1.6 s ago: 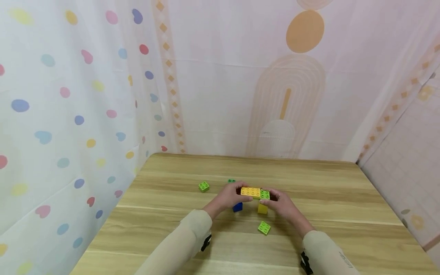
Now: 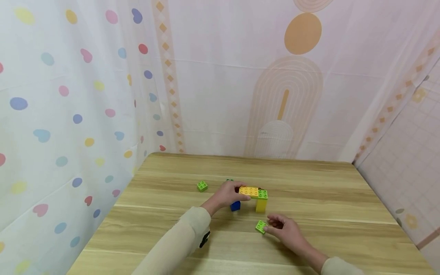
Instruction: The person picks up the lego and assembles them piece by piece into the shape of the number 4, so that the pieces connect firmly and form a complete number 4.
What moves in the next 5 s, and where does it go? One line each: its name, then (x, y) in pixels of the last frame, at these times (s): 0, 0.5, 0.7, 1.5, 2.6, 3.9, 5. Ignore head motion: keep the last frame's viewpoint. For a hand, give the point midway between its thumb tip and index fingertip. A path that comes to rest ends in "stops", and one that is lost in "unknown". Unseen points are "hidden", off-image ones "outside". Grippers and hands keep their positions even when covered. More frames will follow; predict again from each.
small lime green lego plate: (261, 226) (261, 226) (262, 226) (265, 217) (267, 191) (263, 192) (264, 192)
right hand: (254, 221) (250, 226) (249, 227) (253, 216) (256, 191) (253, 192) (250, 192)

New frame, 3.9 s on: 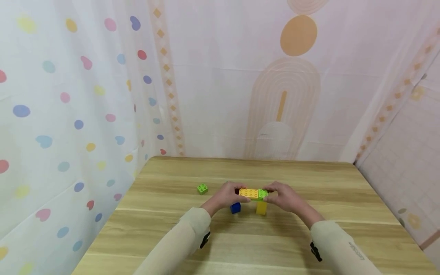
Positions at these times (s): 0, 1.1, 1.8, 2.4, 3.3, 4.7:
dark green lego brick: (228, 184) (228, 184) (228, 184) (228, 184) (228, 184) (230, 174)
left hand: (240, 195) (240, 194) (223, 179) (215, 187) (217, 182) (219, 173)

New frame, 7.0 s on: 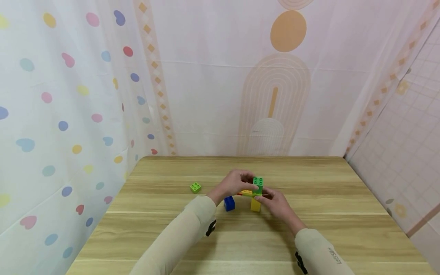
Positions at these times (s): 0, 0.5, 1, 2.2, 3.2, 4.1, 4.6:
left hand: (248, 183) (248, 184) (249, 186) (249, 186) (216, 166) (214, 198) (218, 201)

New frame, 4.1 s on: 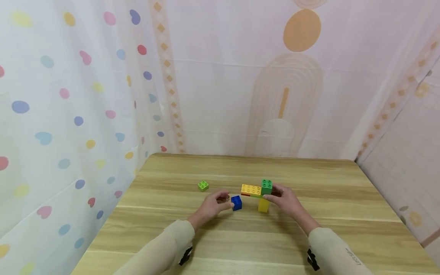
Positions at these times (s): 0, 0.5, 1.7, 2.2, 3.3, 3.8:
blue lego brick: (236, 202) (236, 202) (235, 202) (228, 194) (231, 178) (241, 180)
left hand: (221, 196) (225, 200) (226, 201) (219, 192) (220, 176) (230, 178)

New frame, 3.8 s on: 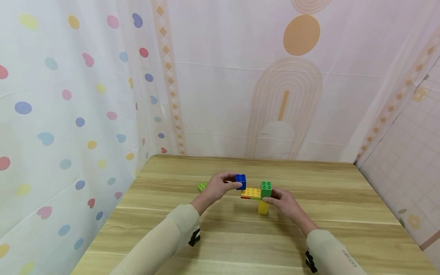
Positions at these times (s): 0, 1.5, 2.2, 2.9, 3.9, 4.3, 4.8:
left hand: (230, 179) (236, 184) stops

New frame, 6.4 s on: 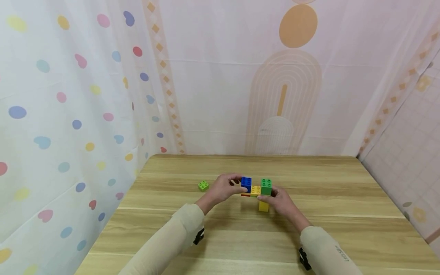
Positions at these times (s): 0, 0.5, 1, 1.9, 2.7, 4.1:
small lime green lego plate: (203, 185) (203, 185) (203, 185) (203, 185) (203, 185) (229, 164)
left hand: (236, 184) (237, 184) (215, 166) (192, 183) (193, 186) (220, 164)

